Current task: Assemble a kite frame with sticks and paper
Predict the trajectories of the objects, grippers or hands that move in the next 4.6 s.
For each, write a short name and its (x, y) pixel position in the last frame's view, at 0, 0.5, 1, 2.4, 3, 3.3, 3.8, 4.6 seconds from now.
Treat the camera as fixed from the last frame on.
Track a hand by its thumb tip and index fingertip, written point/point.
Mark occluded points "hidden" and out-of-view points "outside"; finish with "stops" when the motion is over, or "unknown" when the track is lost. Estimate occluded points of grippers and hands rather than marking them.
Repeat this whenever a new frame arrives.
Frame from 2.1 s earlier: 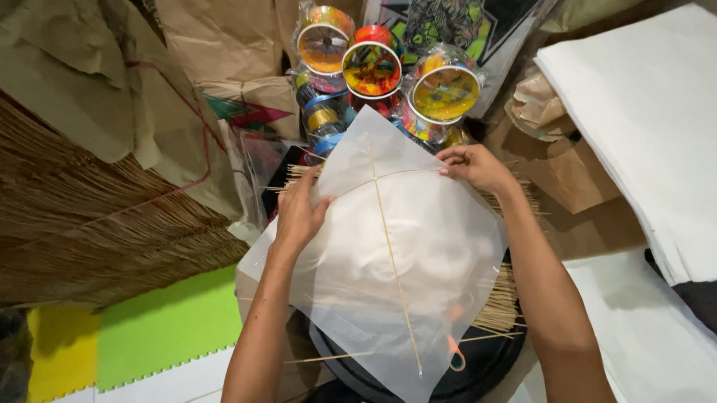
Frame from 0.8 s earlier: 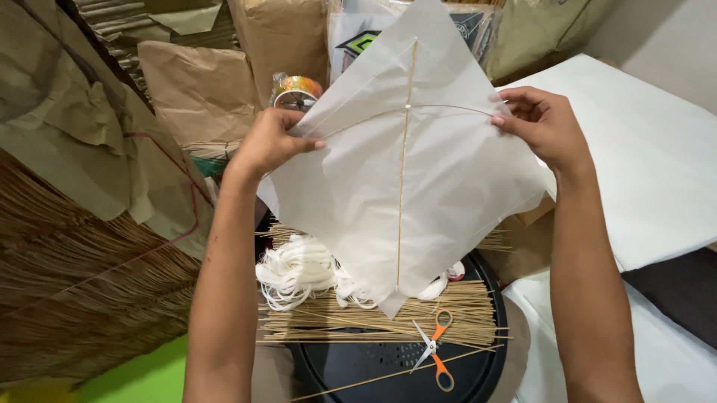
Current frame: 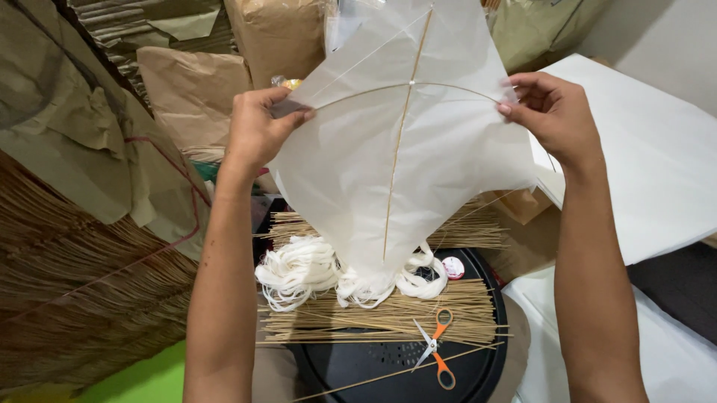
white paper kite with bamboo frame: (401, 132) (403, 115) (406, 104) (408, 94) (409, 89) (410, 82) (412, 71) (406, 140)
left hand: (313, 111)/(307, 111) (310, 96)/(302, 96) (305, 88)/(298, 87) (287, 98)/(274, 89) (276, 84)/(266, 85) (272, 80)/(254, 61) (322, 167)/(231, 164) (369, 259)/(371, 257)
right hand: (499, 110)/(503, 84) (516, 85)/(528, 63) (521, 76)/(536, 56) (523, 71)/(537, 50) (527, 66)/(542, 45) (531, 60)/(546, 38) (544, 57)/(559, 35) (498, 90)/(503, 76)

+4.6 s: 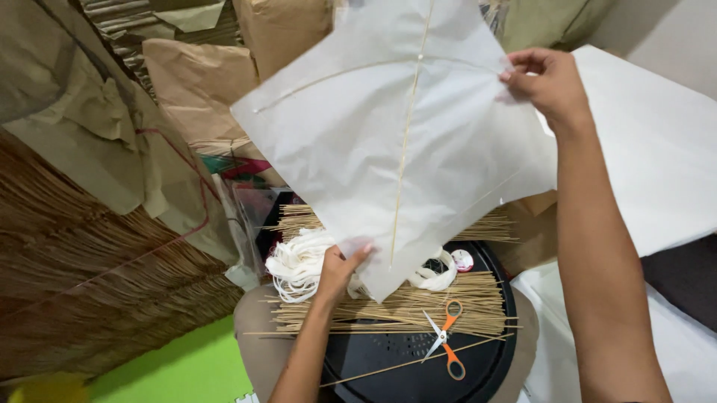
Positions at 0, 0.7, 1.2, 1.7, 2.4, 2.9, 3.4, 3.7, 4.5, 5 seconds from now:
white paper kite with bamboo frame: (406, 129) (370, 215) (364, 219) (360, 224) stops
left hand: (370, 246)/(372, 245) (350, 292)/(306, 267) (402, 331)/(391, 289) (401, 338)/(390, 295) (398, 342)/(388, 304) (393, 336)/(384, 305) (398, 342)/(386, 304) stops
right hand: (497, 76)/(502, 63) (424, 146)/(422, 139) (423, 159)/(422, 144) (463, 234)/(461, 225) (458, 242)/(455, 235) (463, 241)/(460, 236) (469, 234)/(475, 224) (463, 235)/(477, 223) (458, 242)/(455, 251) (449, 247)/(455, 256)

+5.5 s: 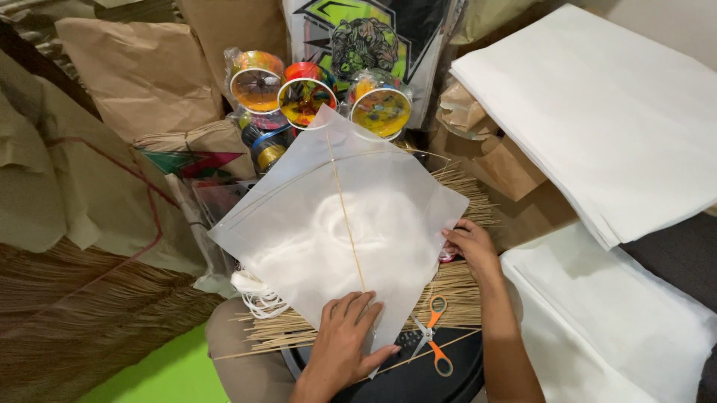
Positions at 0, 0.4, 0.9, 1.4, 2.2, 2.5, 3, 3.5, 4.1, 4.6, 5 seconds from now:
left hand: (398, 347)/(383, 305) (401, 344)/(383, 303) (438, 262)/(434, 250) (446, 237)/(439, 238) (457, 219)/(458, 221) (462, 225)/(458, 224) (465, 226)/(464, 224) (467, 227)/(468, 228) (466, 227)/(466, 229) (465, 228)/(469, 228) (460, 232)/(472, 222)
right hand: (443, 232)/(449, 228) (446, 229)/(451, 222) (444, 230)/(453, 218) (446, 231)/(455, 217) (456, 238)/(479, 214) (457, 240)/(481, 213) (457, 244)/(484, 216) (454, 244)/(482, 216) stops

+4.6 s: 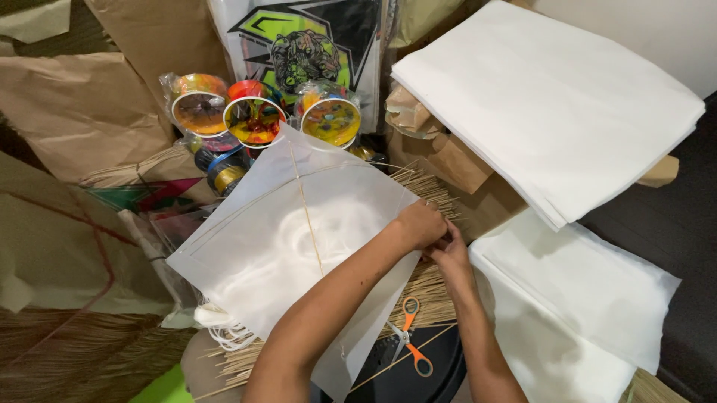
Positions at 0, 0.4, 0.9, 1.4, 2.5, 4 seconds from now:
left hand: (430, 231)/(434, 229) (424, 235)/(435, 224) (413, 233)/(414, 232) (412, 234)/(415, 232) (410, 230)/(413, 229) (417, 236)/(422, 232)
right hand: (420, 248)/(443, 220) (422, 246)/(443, 219) (425, 248)/(443, 219) (419, 244)/(442, 220) (426, 243)/(449, 220) (446, 234)/(463, 219)

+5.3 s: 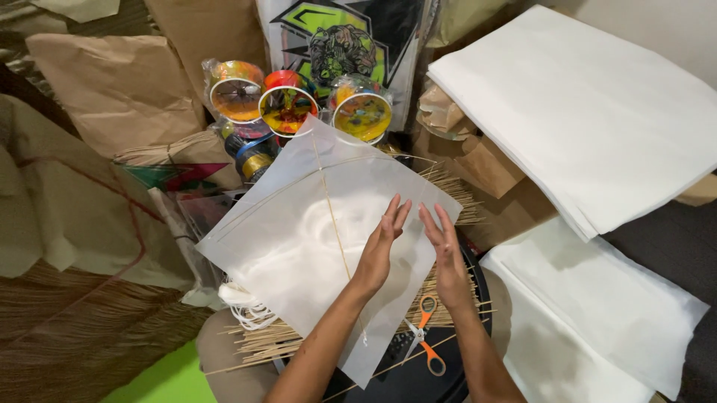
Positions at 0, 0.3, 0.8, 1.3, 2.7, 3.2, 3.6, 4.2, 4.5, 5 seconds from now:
left hand: (385, 216)/(400, 196) (382, 227)/(394, 196) (390, 248)/(385, 202) (387, 250)/(382, 205) (374, 251)/(376, 208) (375, 257)/(374, 209) (386, 276)/(376, 215) (385, 278)/(368, 218) (362, 260)/(354, 210) (348, 258)/(349, 209)
right hand: (454, 247)/(437, 205) (435, 249)/(427, 203) (415, 246)/(406, 202) (412, 251)/(402, 205) (400, 250)/(378, 213) (393, 253)/(375, 211) (393, 249)/(378, 212) (383, 247)/(369, 212) (378, 250)/(360, 214) (369, 244)/(354, 212)

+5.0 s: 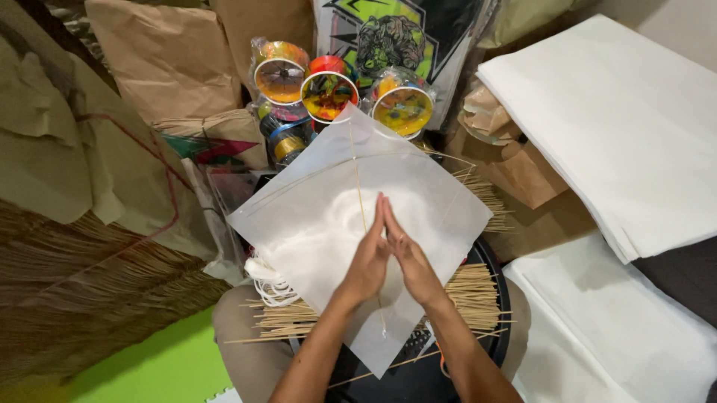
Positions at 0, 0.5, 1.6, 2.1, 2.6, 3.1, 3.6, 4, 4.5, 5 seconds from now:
white paper kite with bamboo frame: (364, 224) (364, 224) (364, 224) (364, 224) (364, 224) (364, 224) (369, 225) (365, 229) (361, 207) (366, 192)
left hand: (381, 243)/(381, 197) (383, 233)/(375, 194) (384, 240)/(376, 199) (370, 244)/(376, 194) (390, 245)/(393, 233) (368, 197)/(366, 209) (340, 156)/(324, 133) (324, 155)/(315, 137) (314, 135)/(308, 117) (318, 115)/(310, 90)
right hand: (401, 233)/(386, 201) (394, 226)/(379, 198) (384, 231)/(376, 202) (394, 230)/(376, 196) (395, 220)/(391, 205) (410, 223)/(409, 229) (401, 166)/(398, 164) (380, 152)/(382, 155) (406, 163)/(405, 161) (430, 123)/(436, 112)

